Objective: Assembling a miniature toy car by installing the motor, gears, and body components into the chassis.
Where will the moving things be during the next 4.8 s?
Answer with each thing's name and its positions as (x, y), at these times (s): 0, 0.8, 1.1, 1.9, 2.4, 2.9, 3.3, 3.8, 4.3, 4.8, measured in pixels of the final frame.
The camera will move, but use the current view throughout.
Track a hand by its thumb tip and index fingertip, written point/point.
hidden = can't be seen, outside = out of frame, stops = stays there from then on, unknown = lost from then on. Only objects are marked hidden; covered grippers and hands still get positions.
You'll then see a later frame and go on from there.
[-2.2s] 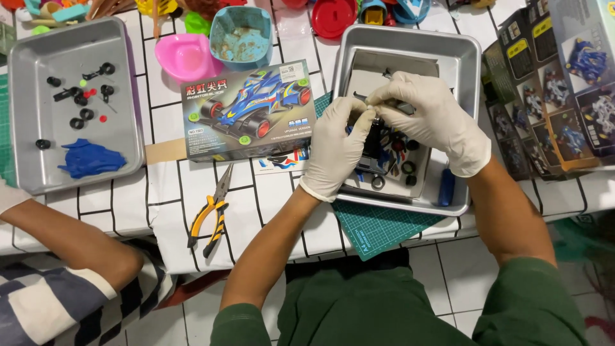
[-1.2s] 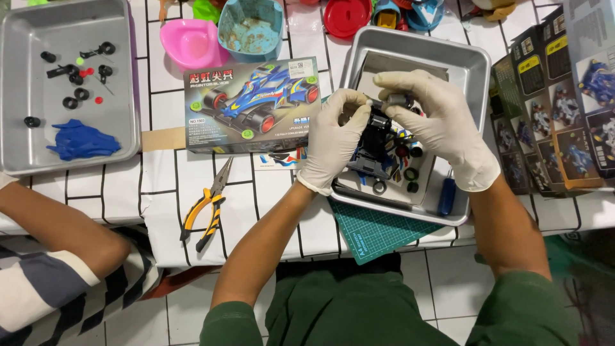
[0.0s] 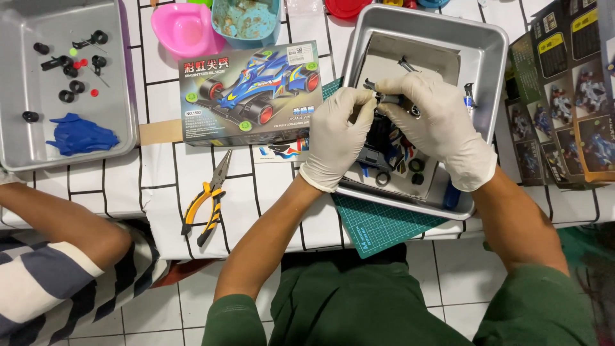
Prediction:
black toy car chassis: (378, 137) (378, 137) (378, 137) (378, 137) (378, 137) (378, 129) (379, 134) (385, 128) (378, 128) (375, 123)
small silver motor: (389, 98) (392, 100) (398, 94) (398, 108) (398, 103) (397, 98) (397, 95) (405, 80) (407, 75) (402, 81)
left hand: (369, 95)/(371, 105) (375, 100)/(374, 111) (384, 100)/(379, 94) (392, 111)/(392, 96) (391, 112)/(391, 104) (373, 95)/(369, 85) (365, 120)/(358, 108) (374, 111)/(365, 112) (371, 105)/(371, 81) (367, 102)/(371, 76)
right hand: (377, 103)/(379, 89) (378, 107)/(377, 91) (383, 97)/(380, 85) (382, 108)/(382, 98) (382, 111)/(383, 106) (403, 103)/(403, 89) (394, 105)/(401, 92) (398, 86)/(403, 79) (399, 86)/(406, 70) (393, 92)/(408, 71)

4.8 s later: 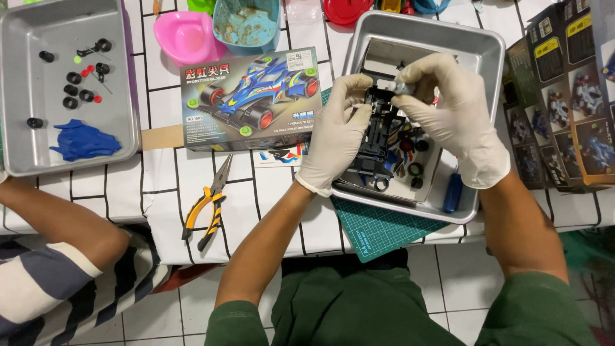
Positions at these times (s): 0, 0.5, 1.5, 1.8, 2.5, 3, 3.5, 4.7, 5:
black toy car chassis: (376, 128) (372, 127) (373, 124) (373, 122) (376, 123) (375, 119) (373, 120) (380, 111) (381, 114)
small silver motor: (402, 86) (385, 97) (379, 98) (382, 95) (380, 98) (379, 94) (379, 98) (381, 92) (382, 98)
left hand: (367, 107)/(371, 82) (365, 108)/(377, 87) (368, 101)/(373, 92) (367, 99)/(371, 89) (366, 102)/(366, 98) (364, 99)/(365, 86) (365, 101)/(358, 86) (367, 100)/(357, 77) (379, 107)/(360, 70)
right hand: (393, 98)/(408, 77) (385, 108)/(389, 97) (385, 102)/(386, 95) (388, 102)/(388, 85) (384, 102)/(387, 90) (388, 104)/(396, 79) (387, 99)/(391, 91) (410, 80)/(426, 58) (396, 100)/(406, 45)

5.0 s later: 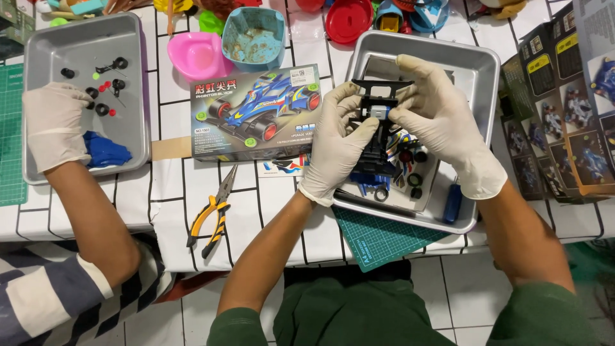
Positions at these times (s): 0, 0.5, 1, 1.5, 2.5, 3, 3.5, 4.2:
black toy car chassis: (376, 127) (360, 119) (361, 120) (359, 118) (360, 124) (359, 124) (368, 138) (382, 159)
small silver motor: (378, 112) (357, 102) (360, 103) (359, 103) (361, 106) (360, 105) (374, 119) hidden
left hand: (375, 120)/(357, 86) (353, 107)/(331, 80) (354, 107)/(331, 80) (353, 107)/(333, 82) (358, 110)/(338, 80) (356, 110)/(336, 81) (369, 121)/(342, 71) (373, 119)/(372, 109)
right hand: (391, 114)/(400, 63) (411, 123)/(415, 103) (405, 123)/(394, 119) (423, 115)/(410, 111) (408, 170)/(424, 168) (419, 160)/(424, 150) (415, 177)/(425, 180) (377, 111)/(376, 106)

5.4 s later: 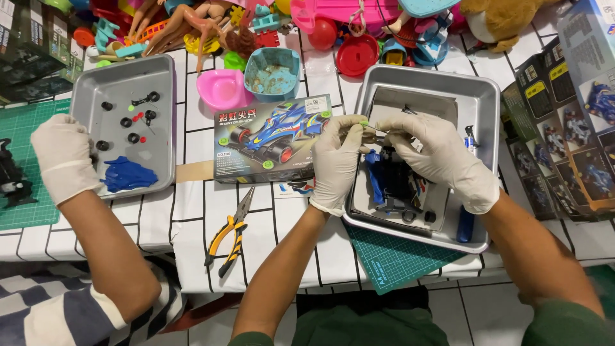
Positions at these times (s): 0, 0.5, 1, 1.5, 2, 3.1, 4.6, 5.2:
black toy car chassis: (396, 178) (396, 178) (396, 178) (396, 178) (396, 178) (396, 178) (381, 146) (382, 144)
thin metal axle with green gear: (373, 129) (373, 129) (378, 132) (378, 127) (378, 128) (388, 145) (384, 120) (385, 119)
left hand: (360, 123)/(363, 120) (362, 126)/(363, 120) (364, 129)/(366, 123) (370, 131)/(372, 114) (370, 130)/(370, 116) (360, 133)/(352, 108) (369, 133)/(364, 108) (370, 132)/(368, 110)
right hand: (390, 133)/(383, 130) (395, 132)/(385, 130) (401, 133)/(387, 131) (398, 126)/(387, 127) (391, 127)/(383, 127) (400, 146)/(399, 142) (402, 121)/(399, 121) (401, 122)/(402, 120)

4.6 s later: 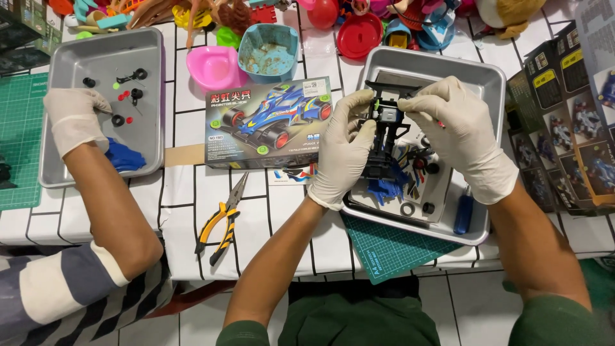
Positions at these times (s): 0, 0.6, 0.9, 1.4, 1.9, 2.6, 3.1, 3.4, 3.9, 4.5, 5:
black toy car chassis: (384, 133) (386, 131) (386, 125) (400, 132) (395, 133) (394, 131) (369, 130) (375, 133) (382, 135) stops
small silver motor: (388, 114) (390, 115) (389, 112) (399, 117) (393, 120) (391, 119) (370, 110) (378, 115) (386, 118) stops
thin metal axle with green gear: (388, 106) (389, 104) (388, 101) (397, 106) (390, 110) (388, 109) (366, 101) (374, 106) (382, 108) stops
small black wheel: hidden hidden hidden hidden hidden hidden (424, 112) (430, 103) (407, 108) stops
left hand: (372, 119)/(368, 92) (373, 118)/(373, 94) (372, 116)/(366, 91) (378, 114)/(375, 100) (366, 117)/(368, 111) (368, 117)/(368, 111) (348, 106)/(348, 102) (354, 108)/(354, 105) (360, 111)/(362, 108) stops
right hand: (408, 107)/(404, 107) (407, 108)/(407, 106) (419, 100)/(428, 85) (414, 100)/(434, 92) (407, 109)/(412, 95) (402, 109)/(408, 94) (428, 123)/(435, 106) (431, 109)/(433, 95) (408, 120)/(417, 108) (408, 117)/(416, 94) (405, 119)/(410, 99)

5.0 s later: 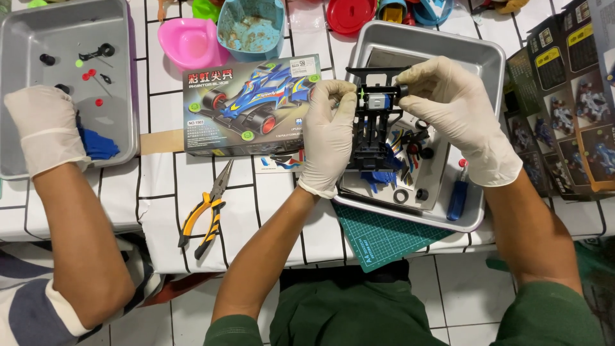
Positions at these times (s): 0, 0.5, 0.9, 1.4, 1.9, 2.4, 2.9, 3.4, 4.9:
black toy car chassis: (373, 119) (375, 119) (375, 119) (371, 121) (358, 114) (358, 100) (370, 84) (417, 119) (361, 79)
small silver motor: (378, 101) (378, 102) (379, 101) (377, 102) (358, 93) (345, 82) (354, 76) (401, 141) (356, 108)
thin metal axle with green gear: (374, 90) (374, 90) (375, 91) (374, 92) (354, 84) (339, 73) (343, 73) (400, 152) (370, 114)
small black wheel: (402, 91) (403, 91) (402, 92) (400, 94) (380, 83) (359, 61) (353, 51) hidden (338, 113)
small black wheel: hidden hidden hidden hidden (415, 99) (431, 75) (419, 57) (462, 26) (391, 113)
left hand: (349, 93)/(351, 90) (352, 95)/(352, 92) (354, 94)/(355, 87) (351, 94)/(350, 89) (332, 90)/(332, 83) (330, 84)/(311, 63) (339, 89)/(326, 59) (403, 142)/(404, 112) (372, 102)/(351, 66)
right hand: (400, 103)/(405, 81) (400, 103)/(406, 84) (399, 105)/(405, 84) (399, 105)/(398, 86) (418, 103)/(419, 93) (430, 84)/(424, 68) (412, 99)/(417, 48) (436, 73)/(469, 9) (383, 124)/(387, 103)

